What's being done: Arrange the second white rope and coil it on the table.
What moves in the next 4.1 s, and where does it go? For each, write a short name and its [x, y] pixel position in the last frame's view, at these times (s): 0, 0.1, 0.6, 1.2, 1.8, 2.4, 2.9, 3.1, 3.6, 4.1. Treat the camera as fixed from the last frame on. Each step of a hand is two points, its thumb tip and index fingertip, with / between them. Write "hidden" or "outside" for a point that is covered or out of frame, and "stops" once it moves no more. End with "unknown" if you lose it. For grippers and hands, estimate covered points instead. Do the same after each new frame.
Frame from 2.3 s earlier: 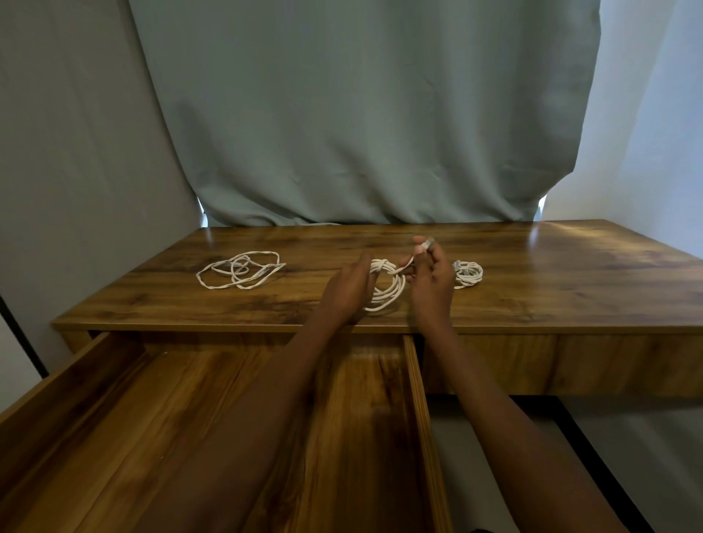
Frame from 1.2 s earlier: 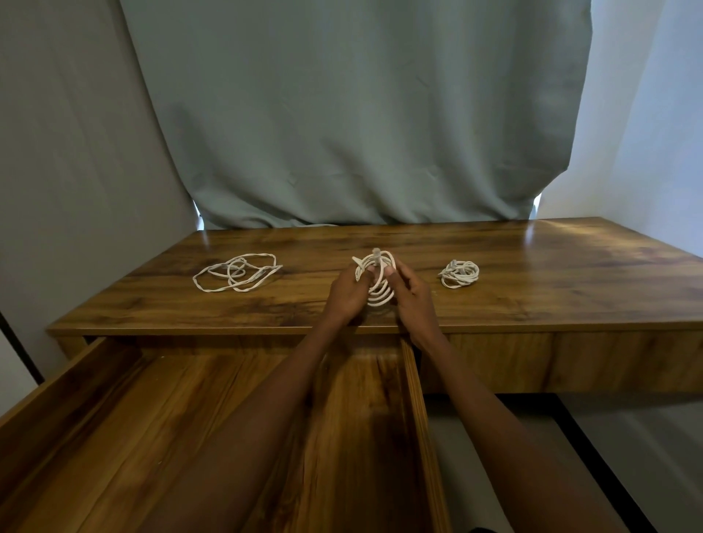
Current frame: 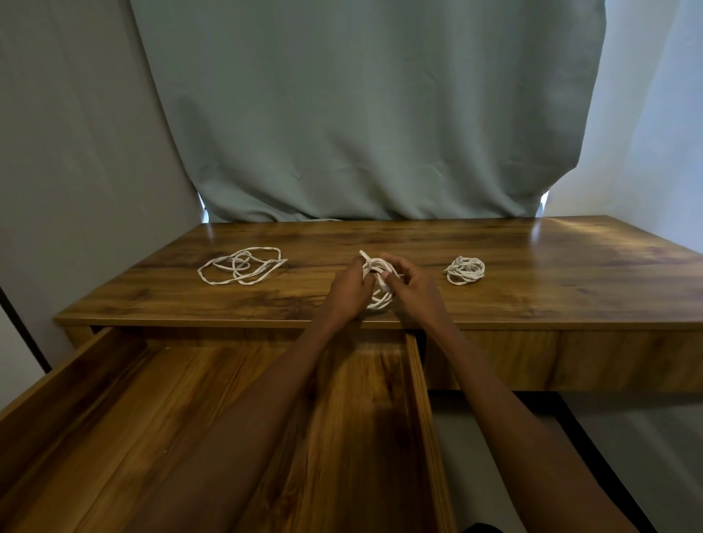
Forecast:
white cable: [379, 281] [380, 281] [380, 285] [375, 289] [390, 303] [377, 299] [371, 297] stops
left hand: [370, 272]/[375, 265] [372, 271]/[375, 263] [375, 271]/[382, 280] [367, 282]/[360, 271] [399, 298]/[398, 282] [376, 275]/[378, 276] [374, 276]/[370, 277] [378, 277]/[368, 280] [380, 279]/[377, 294] [372, 275]/[374, 289]
right hand: [384, 271]/[381, 254] [389, 269]/[384, 249] [382, 281]/[376, 264] [387, 267]/[383, 270] [409, 240]/[401, 244] [385, 254]/[395, 240] [374, 287]/[366, 267] [380, 285]/[370, 271] [383, 292]/[377, 265] [371, 296]/[375, 265]

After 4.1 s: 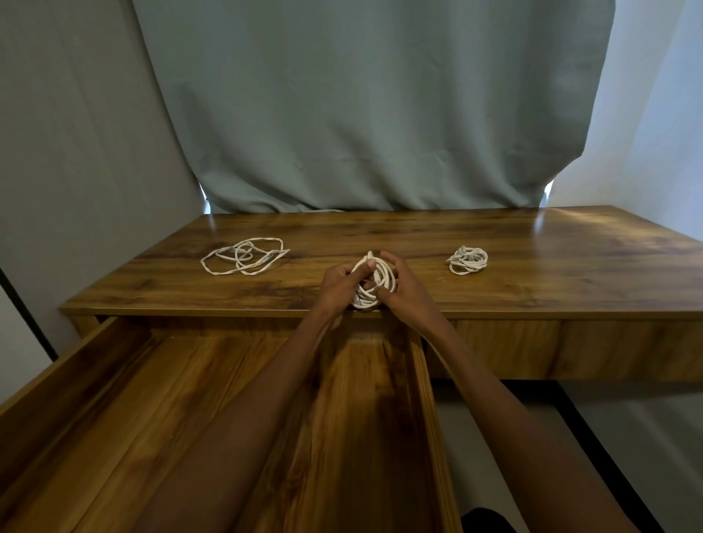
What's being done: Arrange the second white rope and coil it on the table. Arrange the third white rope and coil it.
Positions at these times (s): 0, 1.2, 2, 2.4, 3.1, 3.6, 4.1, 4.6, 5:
white cable: [373, 281] [370, 285] [367, 286] [368, 284] [355, 279] [356, 280] [358, 284] [373, 277] [394, 267]
left hand: [375, 264]/[376, 278] [370, 265]/[373, 275] [366, 266]/[372, 272] [367, 266]/[367, 260] [358, 263]/[358, 256] [357, 254]/[358, 262] [359, 261]/[357, 264] [367, 252]/[367, 255] [365, 256]/[365, 253]
right hand: [374, 285]/[378, 254] [375, 290]/[375, 254] [376, 279]/[371, 256] [378, 282]/[374, 259] [367, 281]/[364, 267] [373, 274]/[367, 265] [370, 295]/[370, 281] [389, 268]/[385, 266] [418, 261]/[412, 262]

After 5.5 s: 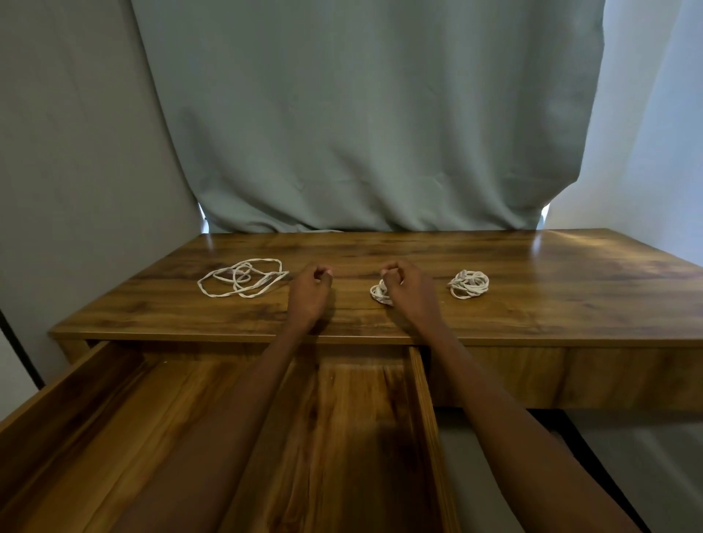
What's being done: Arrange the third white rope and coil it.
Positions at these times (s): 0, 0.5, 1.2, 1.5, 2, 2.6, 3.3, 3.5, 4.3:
twisted white cable: [243, 278] [243, 278] [243, 289] [255, 291] [256, 290] [274, 291] [290, 289] [287, 288] [274, 296]
left hand: [323, 272]/[326, 270] [204, 286]/[209, 278] [196, 296]/[206, 292] [238, 304]/[242, 296] [238, 301]/[233, 292] [231, 284]/[238, 286] [243, 290]/[243, 280] [246, 281]/[250, 272] [247, 245]/[252, 260]
right hand: [380, 274]/[373, 274] [255, 301]/[250, 279] [278, 287]/[284, 296] [281, 286]/[272, 280] [271, 278]/[267, 277] [291, 261]/[281, 256] [311, 235]/[310, 226] [304, 240]/[295, 228] [265, 247]/[263, 247]

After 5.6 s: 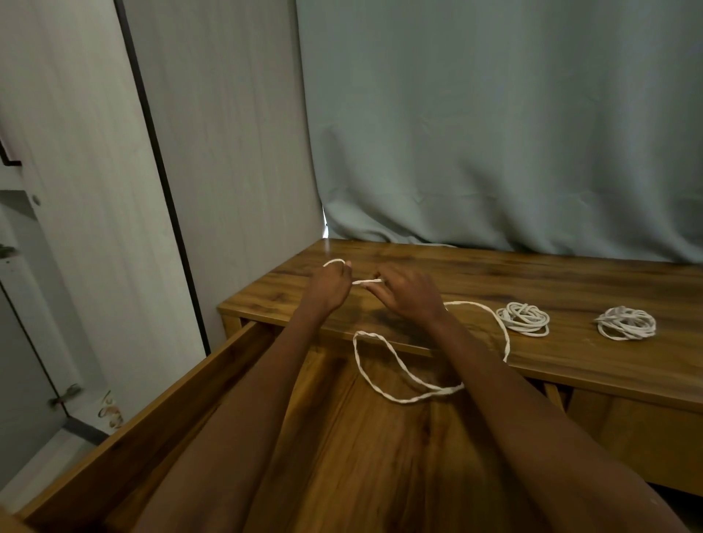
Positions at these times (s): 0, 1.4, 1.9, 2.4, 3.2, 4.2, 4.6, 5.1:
twisted white cable: [412, 335] [446, 329] [427, 316] [380, 276] [379, 246] [399, 267] [378, 257] [380, 267]
left hand: [350, 260]/[348, 287] [382, 259]/[357, 281] [353, 227]/[345, 246] [334, 207]/[338, 226] [338, 200]/[335, 223] [386, 257]/[357, 272] [339, 204]/[349, 219] [328, 209]/[339, 223]
right hand: [368, 282]/[378, 278] [385, 260]/[391, 256] [368, 260]/[377, 252] [378, 278]/[376, 276] [391, 275]/[396, 273] [410, 266]/[426, 273] [388, 282]/[401, 300] [400, 278]/[405, 275]

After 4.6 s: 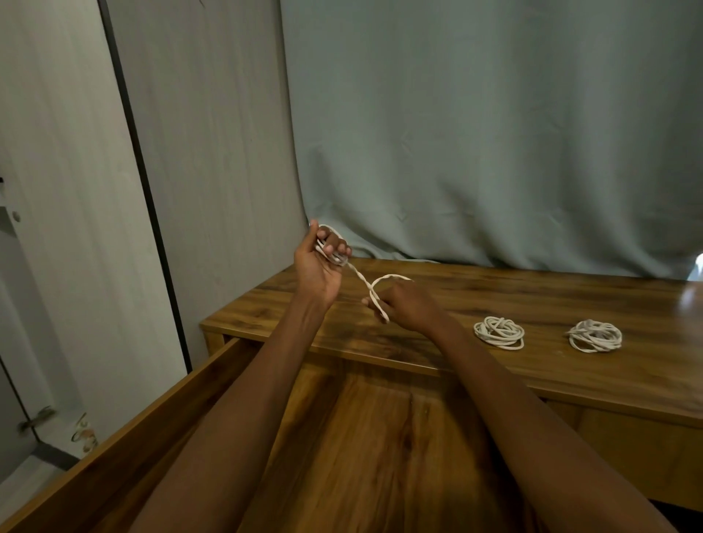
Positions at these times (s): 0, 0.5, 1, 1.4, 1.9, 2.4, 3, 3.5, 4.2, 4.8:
twisted white cable: [358, 274] [360, 284] [367, 280] [367, 283] [352, 295] [339, 267] [358, 307] [371, 299] [357, 299] [342, 298]
left hand: [320, 223]/[329, 238] [310, 228]/[320, 242] [317, 246]/[320, 262] [343, 266]/[320, 285] [338, 265]/[322, 283] [309, 234]/[311, 253] [356, 284]/[336, 317] [352, 308]/[334, 322] [345, 273]/[324, 293] [306, 239]/[316, 246]
right hand: [369, 298]/[381, 315] [380, 293]/[385, 290] [424, 283]/[417, 272] [436, 292]/[424, 294] [383, 277]/[379, 270] [352, 312]/[351, 315] [377, 303]/[372, 303] [438, 265]/[414, 271] [367, 299]/[363, 306] [351, 337]/[353, 343]

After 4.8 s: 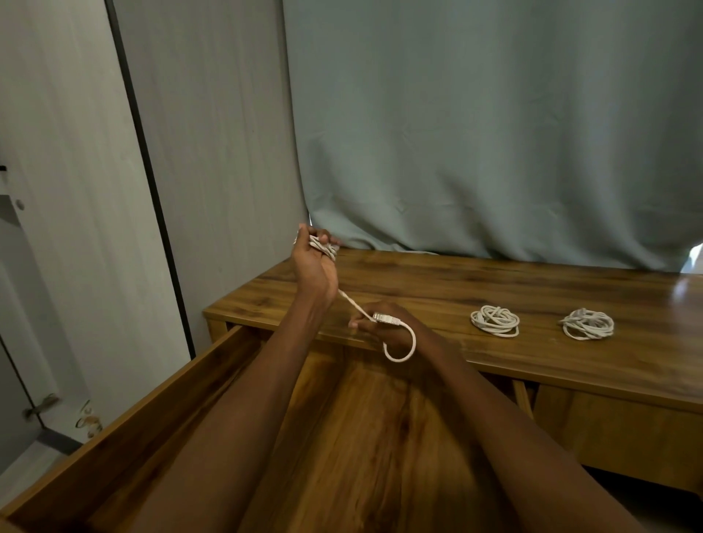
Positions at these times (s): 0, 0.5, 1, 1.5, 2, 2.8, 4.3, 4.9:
twisted white cable: [343, 286] [357, 279] [379, 310] [368, 301] [377, 308] [348, 280] [387, 292] [384, 320]
left hand: [308, 228]/[318, 234] [358, 281]/[356, 297] [388, 303]/[376, 324] [374, 280]/[370, 308] [381, 284]/[372, 311] [334, 253]/[332, 288] [384, 285]/[374, 269] [376, 299]/[381, 280]
right hand: [352, 323]/[353, 330] [392, 288]/[368, 286] [388, 273]/[387, 295] [396, 275]/[385, 273] [406, 268]/[398, 265] [372, 297]/[366, 293] [397, 289]/[397, 290] [418, 303]/[404, 309]

